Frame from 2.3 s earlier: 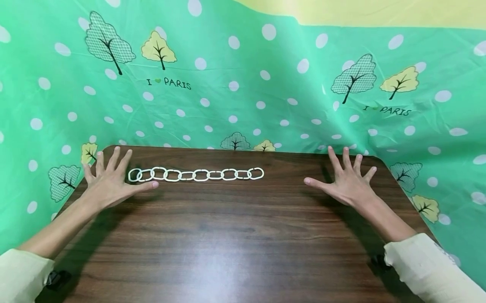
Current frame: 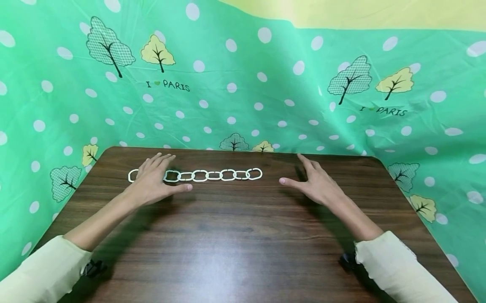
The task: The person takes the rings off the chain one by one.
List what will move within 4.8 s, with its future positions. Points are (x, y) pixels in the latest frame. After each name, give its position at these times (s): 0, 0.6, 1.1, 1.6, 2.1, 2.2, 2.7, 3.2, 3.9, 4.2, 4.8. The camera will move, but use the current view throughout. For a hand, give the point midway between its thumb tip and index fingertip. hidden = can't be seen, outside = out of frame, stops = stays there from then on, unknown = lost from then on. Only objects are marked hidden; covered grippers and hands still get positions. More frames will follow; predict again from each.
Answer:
left hand: (189, 170) (198, 171) (205, 172) (211, 173) (220, 174) (221, 174) (227, 172) (236, 175) (245, 173) (249, 173) (255, 171)
right hand: (299, 165) (293, 168) (291, 170) (287, 172) (285, 174) (284, 175) (281, 176) (280, 177) (272, 175) (270, 174) (266, 172)

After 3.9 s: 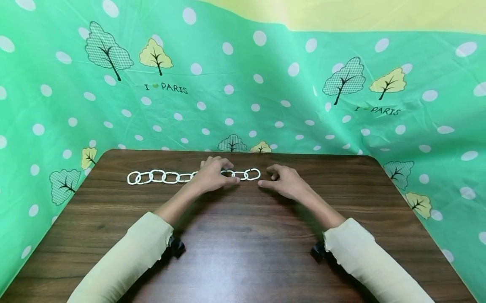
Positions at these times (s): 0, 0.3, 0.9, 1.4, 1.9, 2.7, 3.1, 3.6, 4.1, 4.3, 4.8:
white plastic chain: (172, 178) (172, 178) (172, 178) (170, 180) (172, 180) (169, 181) (171, 184) (173, 185) (176, 188) stops
white plastic ring: (252, 174) (252, 174) (252, 174) (251, 174) (252, 174) (251, 172) (252, 173) (254, 168) (255, 164) stops
white plastic ring: (227, 174) (227, 174) hidden hidden hidden hidden hidden (234, 184) stops
left hand: (243, 174) (247, 173) (253, 171) (255, 174) (254, 174) (254, 172) (255, 174) (257, 170) (257, 168) (254, 168) (257, 172)
right hand: (270, 175) (268, 174) (264, 172) (262, 171) (264, 175) (263, 171) (264, 167) stops

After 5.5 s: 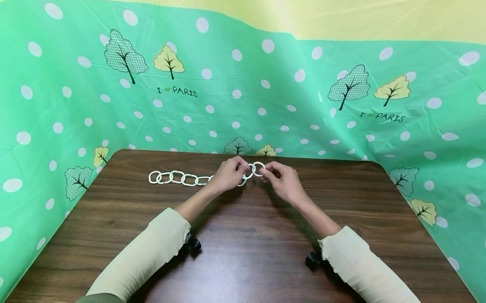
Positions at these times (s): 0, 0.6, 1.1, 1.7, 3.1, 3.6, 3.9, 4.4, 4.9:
white plastic ring: (259, 169) (259, 174) (267, 175) (285, 175) (305, 178) stops
right hand: (268, 172) (267, 178) (276, 178) (294, 178) (317, 181) (317, 181) (318, 181) (309, 175) (285, 171)

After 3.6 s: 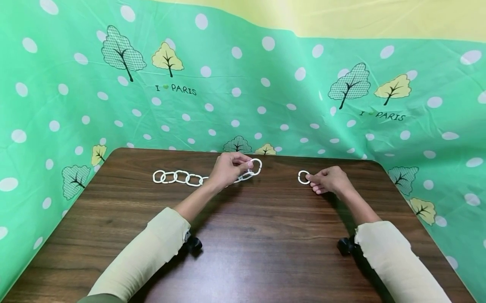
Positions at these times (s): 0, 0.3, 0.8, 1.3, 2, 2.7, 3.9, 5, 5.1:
left hand: (259, 163) (260, 163) (260, 164) (260, 165) (261, 165) (261, 168) (253, 179) (258, 177) (258, 177)
right hand: (317, 180) (317, 180) (309, 174) (284, 170) (266, 163) (266, 164) (273, 167) (266, 172) (266, 172)

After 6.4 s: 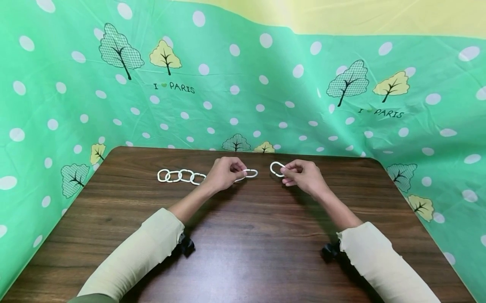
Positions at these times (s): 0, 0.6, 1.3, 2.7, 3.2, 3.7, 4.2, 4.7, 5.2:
white plastic ring: (278, 169) (293, 170) (308, 171) (316, 174) stops
right hand: (290, 170) (307, 172) (323, 172) (328, 180) (315, 176) (290, 176) (270, 176) (266, 173) (268, 171)

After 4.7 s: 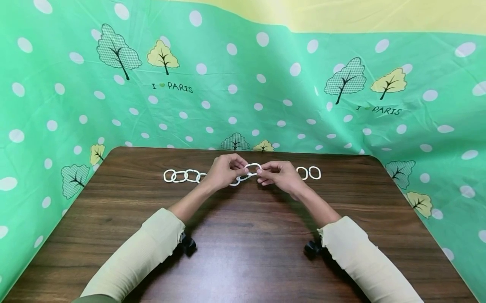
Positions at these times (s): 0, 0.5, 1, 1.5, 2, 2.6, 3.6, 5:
white plastic ring: (254, 168) (254, 167) (255, 166) (256, 167) (257, 173) (257, 178) (274, 180) (283, 179)
right hand: (265, 172) (267, 170) (266, 169) (267, 167) (267, 172) (266, 176) (284, 178) (290, 175)

